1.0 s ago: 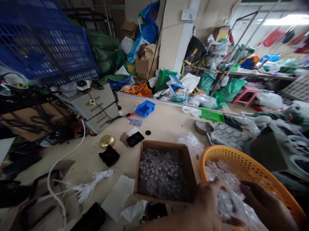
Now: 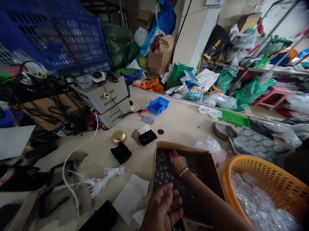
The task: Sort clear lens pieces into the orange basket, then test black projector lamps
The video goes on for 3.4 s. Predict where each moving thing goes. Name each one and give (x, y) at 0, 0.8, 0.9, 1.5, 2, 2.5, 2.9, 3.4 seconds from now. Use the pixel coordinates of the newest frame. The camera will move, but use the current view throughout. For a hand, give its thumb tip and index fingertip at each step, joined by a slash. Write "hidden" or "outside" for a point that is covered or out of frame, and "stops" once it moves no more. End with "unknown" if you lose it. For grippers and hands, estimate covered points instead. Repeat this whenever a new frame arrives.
bunch of clear lens pieces: hidden (160, 206) (158, 206) (162, 212) (171, 217) hidden hidden hidden
left hand: (171, 187)/(170, 185) (162, 180)/(167, 186) (163, 183)/(168, 185) (161, 188)/(165, 192) (172, 190)/(177, 198) unknown
right hand: (173, 157)/(170, 158) (166, 160)/(161, 158) (167, 159)/(163, 159) (176, 169)/(170, 163) (185, 168)/(182, 166) (305, 227)/(300, 221) (192, 166)/(191, 162) (190, 163)/(188, 162)

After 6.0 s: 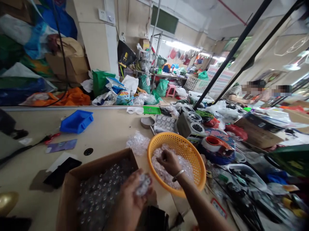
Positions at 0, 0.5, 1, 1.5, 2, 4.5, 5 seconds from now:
left hand: (141, 177)/(141, 171) (146, 185)/(150, 181) (92, 216)/(96, 208) (87, 197)/(102, 190) (86, 200)/(96, 196) (89, 199)/(101, 194) (83, 200)/(94, 198)
right hand: (158, 158)/(161, 161) (163, 156)/(162, 156) (118, 182)/(121, 178) (115, 177)/(116, 181) (92, 217)/(83, 208) (124, 162)/(126, 165) (104, 182)/(107, 186)

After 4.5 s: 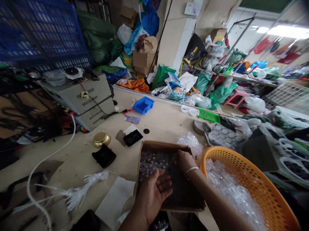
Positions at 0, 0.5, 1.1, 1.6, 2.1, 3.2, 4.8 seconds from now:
bunch of clear lens pieces: hidden (161, 183) (159, 181) (158, 180) (155, 186) (154, 184) hidden
left hand: (157, 169)/(163, 171) (155, 167)/(162, 171) (154, 168)/(158, 169) (149, 166)/(156, 167) (152, 170)/(155, 168) (153, 170)/(155, 167) (153, 171)/(160, 174)
right hand: (178, 155)/(178, 158) (167, 163)/(166, 167) (169, 154)/(168, 158) (166, 172)/(162, 170) (169, 164)/(164, 160) (173, 168)/(175, 171) unknown

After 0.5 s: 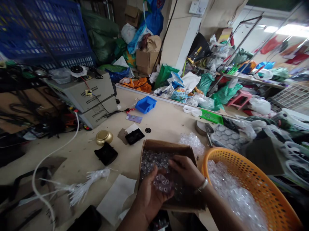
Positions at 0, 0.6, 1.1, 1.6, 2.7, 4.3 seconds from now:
bunch of clear lens pieces: (162, 183) (160, 180) (159, 179) (157, 186) (156, 183) hidden
left hand: (157, 167)/(163, 171) (155, 168)/(159, 169) (150, 165)/(158, 167) (154, 170)/(157, 168) (155, 169)/(156, 166) (154, 170)/(161, 174)
right hand: (168, 163)/(168, 167) (170, 154)/(169, 158) (168, 172)/(163, 169) (170, 164)/(165, 160) (174, 168)/(176, 171) unknown

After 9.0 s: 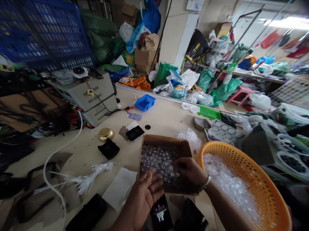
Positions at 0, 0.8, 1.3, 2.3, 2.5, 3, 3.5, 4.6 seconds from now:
bunch of clear lens pieces: (169, 167) (148, 166) (142, 184) (141, 186) (141, 186) (221, 182) hidden hidden
left hand: (151, 172)/(154, 169) (144, 164)/(145, 162) (144, 172)/(149, 166) (142, 171)/(145, 171) (141, 171)/(144, 171) (215, 160)/(219, 170) (181, 176)/(184, 178) (144, 175)/(147, 175)
right hand: (175, 169)/(173, 166) (175, 159)/(171, 158) (174, 158)/(173, 161) (165, 164)/(160, 161) (164, 163)/(162, 164) (229, 171)/(227, 172) (182, 162)/(178, 160) (156, 162)/(154, 154)

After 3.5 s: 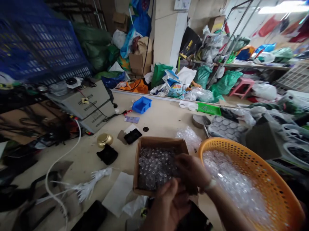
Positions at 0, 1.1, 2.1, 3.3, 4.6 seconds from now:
bunch of clear lens pieces: hidden (138, 201) (140, 199) (132, 203) hidden
left hand: (174, 178)/(180, 180) (138, 179)/(141, 179) (141, 180)/(143, 173) (133, 182)/(136, 180) (217, 186)/(217, 183)
right hand: (178, 163)/(175, 161) (153, 165)/(151, 157) (169, 162)/(169, 161) (161, 168)/(160, 164) (218, 163)/(216, 160)

